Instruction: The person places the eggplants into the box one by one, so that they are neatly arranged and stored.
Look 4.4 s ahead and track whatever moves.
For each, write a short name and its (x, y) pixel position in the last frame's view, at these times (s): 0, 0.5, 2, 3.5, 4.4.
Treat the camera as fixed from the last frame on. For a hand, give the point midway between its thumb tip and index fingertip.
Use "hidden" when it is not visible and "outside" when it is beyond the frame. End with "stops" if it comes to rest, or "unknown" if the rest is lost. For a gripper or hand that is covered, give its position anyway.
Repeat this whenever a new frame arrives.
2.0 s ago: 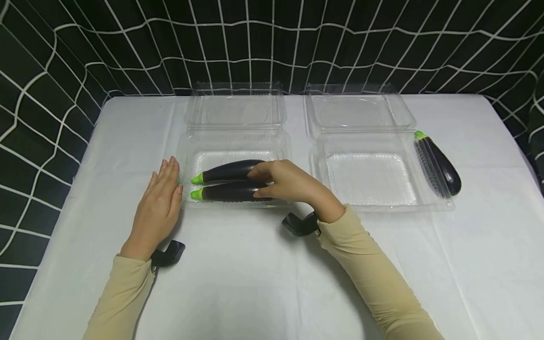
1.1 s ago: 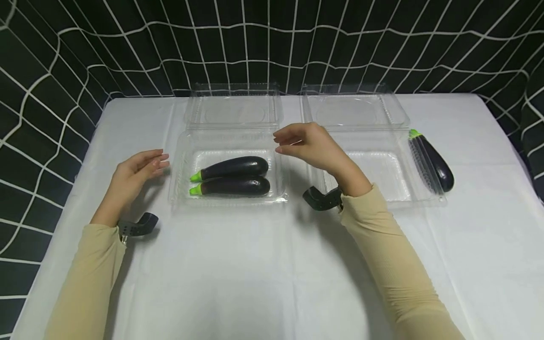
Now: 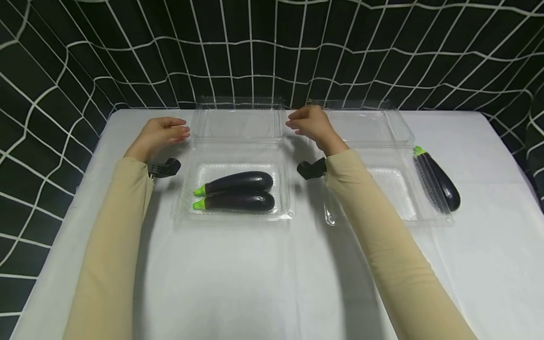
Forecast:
clear plastic clamshell box: (236, 162) (238, 162) (241, 157) (239, 154) (241, 152)
left hand: (205, 131) (211, 136) (209, 135) (207, 118) (206, 120)
right hand: (298, 127) (298, 131) (301, 124) (303, 122) (310, 98)

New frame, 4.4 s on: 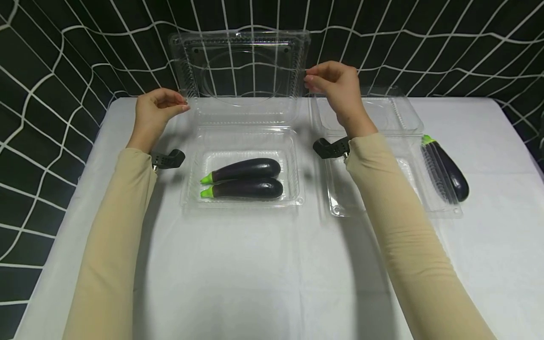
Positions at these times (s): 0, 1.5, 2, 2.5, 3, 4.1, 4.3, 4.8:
left hand: (207, 110) (203, 91) (203, 92) (200, 95) (194, 95) (180, 107) (179, 114) (186, 129)
right hand: (315, 85) (313, 87) (318, 76) (316, 77) (316, 88) (321, 97) (321, 105) (325, 131)

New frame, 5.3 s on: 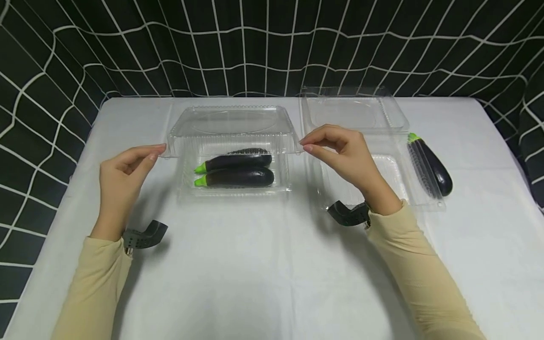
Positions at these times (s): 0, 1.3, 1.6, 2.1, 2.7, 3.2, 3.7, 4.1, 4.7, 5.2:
clear plastic clamshell box: (234, 149) (233, 154) (234, 154) (234, 155) (233, 155) (228, 153) (224, 153) (224, 153) (221, 153) (218, 151)
left hand: (182, 152) (193, 179) (195, 182) (201, 187) (200, 188) (195, 187) (194, 187) (194, 188) (189, 182) (179, 179)
right hand: (314, 149) (305, 176) (303, 177) (302, 177) (300, 177) (295, 178) (292, 178) (293, 178) (289, 176) (292, 172)

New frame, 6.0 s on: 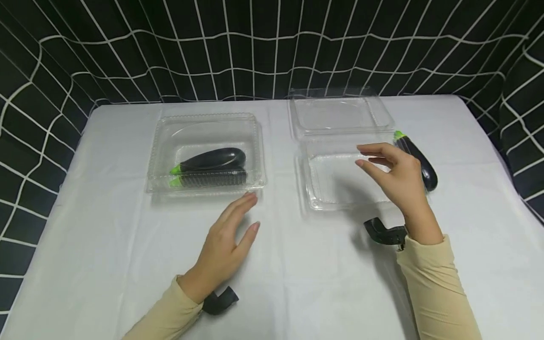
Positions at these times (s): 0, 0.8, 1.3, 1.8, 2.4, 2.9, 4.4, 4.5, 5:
dark purple eggplant with green stem: (418, 160) (418, 160) (418, 160) (418, 160) (412, 162) (414, 161) (431, 147) (432, 145) (428, 143)
left hand: (270, 207) (318, 172) stops
right hand: (362, 157) (433, 155) (445, 167) (429, 167) (415, 168) (416, 167) (433, 158) stops

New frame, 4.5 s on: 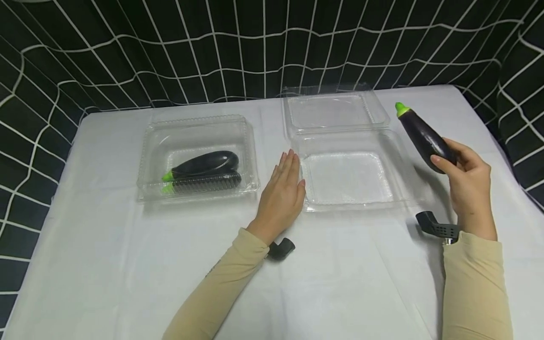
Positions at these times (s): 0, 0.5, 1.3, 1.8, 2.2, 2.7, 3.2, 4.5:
dark purple eggplant with green stem: (427, 139) (422, 137) (396, 142) (377, 151) (366, 156) (358, 164) (355, 169) (348, 177)
right hand: (432, 150) (428, 148) (407, 153) (390, 158) (381, 163) (374, 169) (371, 173) (364, 181)

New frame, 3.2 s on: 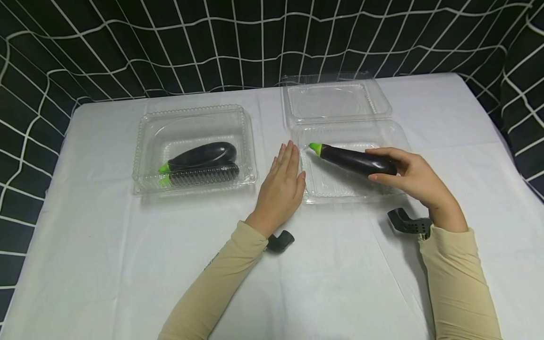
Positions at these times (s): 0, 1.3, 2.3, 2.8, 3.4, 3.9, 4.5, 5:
dark purple eggplant with green stem: (355, 161) (349, 169) stops

